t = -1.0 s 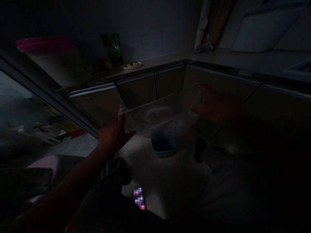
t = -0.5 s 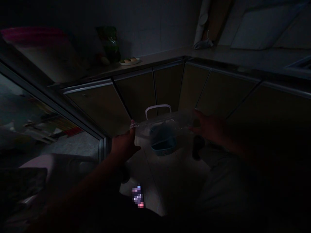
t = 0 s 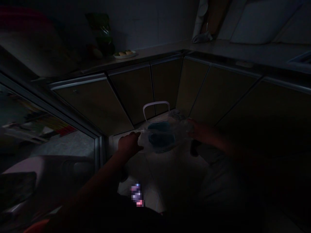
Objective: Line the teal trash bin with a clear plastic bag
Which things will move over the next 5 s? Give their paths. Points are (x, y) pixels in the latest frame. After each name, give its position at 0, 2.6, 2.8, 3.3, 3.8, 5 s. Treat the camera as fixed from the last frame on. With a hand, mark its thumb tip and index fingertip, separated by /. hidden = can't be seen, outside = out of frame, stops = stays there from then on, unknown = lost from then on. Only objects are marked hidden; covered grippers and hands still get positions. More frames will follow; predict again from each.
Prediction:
left hand: (141, 147)/(140, 134) (144, 134)/(143, 135) (145, 131)/(144, 131) (150, 142)/(153, 137) (148, 142)/(150, 140) (145, 145)/(146, 146)
right hand: (188, 133)/(187, 121) (180, 117)/(180, 119) (176, 127)/(174, 128) (172, 144)/(168, 143) (175, 142)/(173, 142) (178, 143)/(179, 144)

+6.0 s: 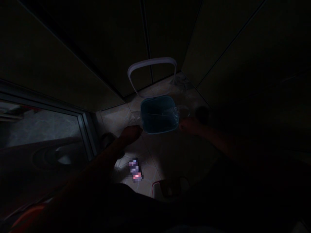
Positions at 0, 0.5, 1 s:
left hand: (138, 133)/(140, 135) (137, 129)/(138, 131) (139, 123)/(137, 124)

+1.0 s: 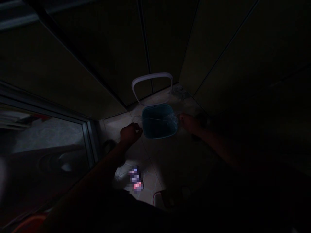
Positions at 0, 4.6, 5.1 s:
left hand: (141, 129)/(139, 130) (153, 141)/(156, 143) (153, 142)/(156, 143)

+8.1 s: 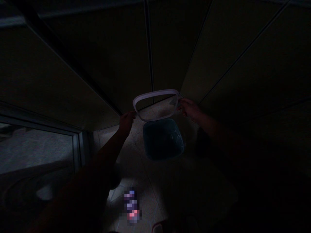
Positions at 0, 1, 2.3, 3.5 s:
white hinged bin rim: (156, 106) (156, 104) (156, 104) (163, 140)
left hand: (133, 112)/(135, 113) (141, 122)/(140, 119) (139, 118)/(139, 120) (148, 155)/(146, 140)
right hand: (180, 100)/(176, 101) (173, 121)/(170, 120) (176, 112)/(174, 113) (181, 140)/(177, 133)

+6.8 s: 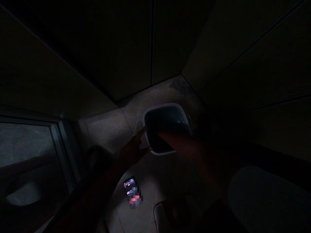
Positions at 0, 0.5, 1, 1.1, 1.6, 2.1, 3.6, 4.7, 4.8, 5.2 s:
white hinged bin rim: (167, 129) (167, 129) (167, 129) (167, 129) (167, 129) (167, 129) (166, 126) (171, 126) (170, 125) (163, 103)

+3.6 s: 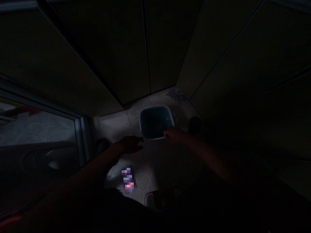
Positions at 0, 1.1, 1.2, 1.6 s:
white hinged bin rim: (157, 122) (156, 118) (155, 116) (151, 102)
right hand: (167, 137)/(166, 138) (171, 127)/(167, 130) (170, 123)/(167, 126) (166, 96)/(161, 96)

